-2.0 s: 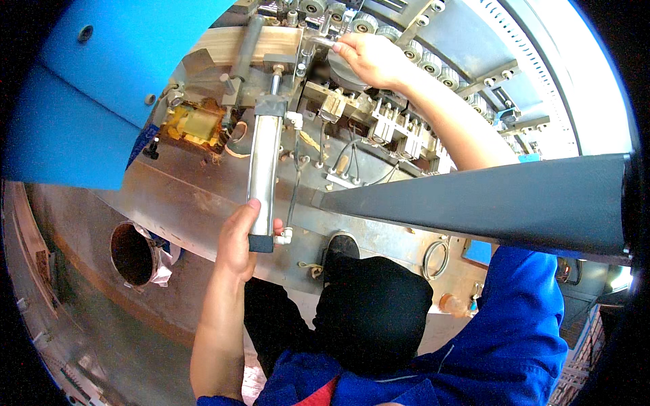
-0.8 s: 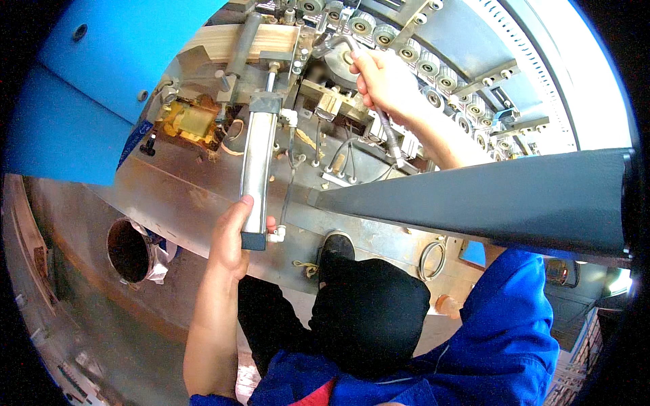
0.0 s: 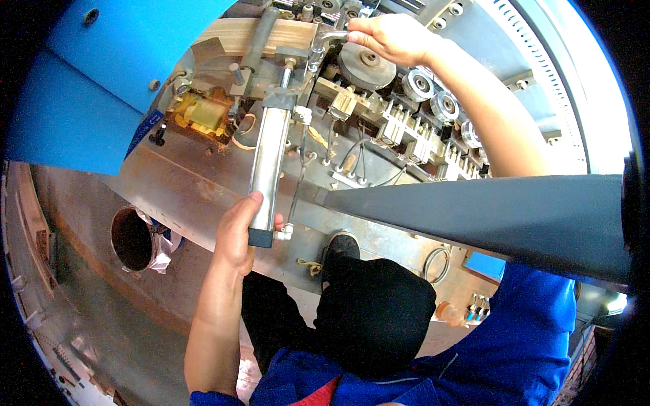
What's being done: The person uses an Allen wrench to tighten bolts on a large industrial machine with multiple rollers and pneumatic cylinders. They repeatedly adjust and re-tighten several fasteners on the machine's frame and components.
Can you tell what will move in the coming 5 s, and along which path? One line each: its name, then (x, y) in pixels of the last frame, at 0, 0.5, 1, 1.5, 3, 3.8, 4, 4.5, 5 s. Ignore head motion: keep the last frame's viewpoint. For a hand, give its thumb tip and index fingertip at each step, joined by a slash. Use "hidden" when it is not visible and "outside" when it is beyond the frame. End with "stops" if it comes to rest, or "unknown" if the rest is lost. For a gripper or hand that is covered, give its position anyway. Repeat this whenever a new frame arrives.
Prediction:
L-shaped metal socket wrench: (341, 37) (337, 42) (373, 107) (333, 112) (334, 44) (323, 46) (320, 49) (359, 85) (323, 39)
right hand: (350, 39)/(355, 34) (345, 37)/(350, 34) (328, 62)/(345, 81) (313, 66)/(314, 83) (328, 60)/(324, 46) (320, 59)/(320, 48) (323, 61)/(316, 49) (317, 58)/(318, 57) (320, 51)/(320, 44)

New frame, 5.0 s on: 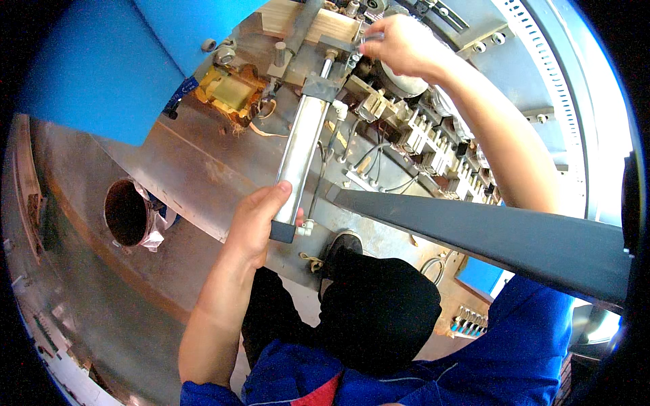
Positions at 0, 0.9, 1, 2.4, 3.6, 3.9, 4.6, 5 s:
L-shaped metal socket wrench: (374, 38) (364, 50) (368, 50) (433, 252) (367, 288) (367, 280) (364, 272) (363, 272)
left hand: (287, 181)/(297, 195) (286, 181)/(296, 195) (288, 181)/(297, 195) (279, 173)/(289, 182) (292, 150)/(290, 129) (340, 42)/(335, 28) (328, 51)/(327, 43) (274, 151)/(263, 129)
right hand: (369, 49)/(368, 41) (365, 57)/(361, 46) (362, 61)/(367, 57) (429, 200)/(425, 188) (354, 271)/(360, 267) stops

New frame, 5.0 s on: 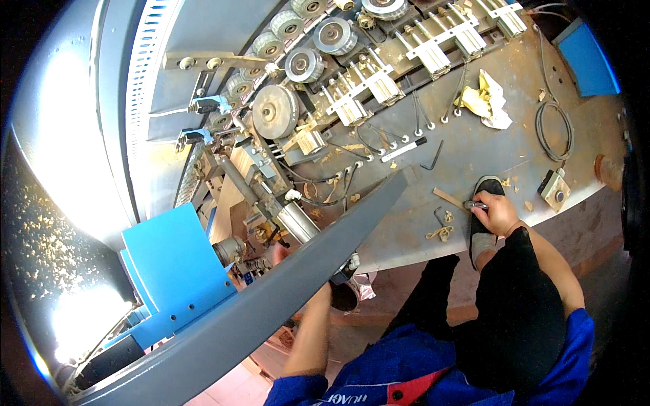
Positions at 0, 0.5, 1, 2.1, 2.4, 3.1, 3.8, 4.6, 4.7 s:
left hand: (304, 245)/(293, 240) (313, 245)/(336, 242) (314, 245)/(337, 243) (310, 257)/(340, 255) (310, 256)/(340, 254) (318, 258)/(346, 258) stops
right hand: (476, 210)/(479, 201) (475, 209)/(478, 200) (475, 209)/(478, 200) (389, 164)/(386, 150) (285, 180)/(275, 160) (278, 169)/(276, 165) stops

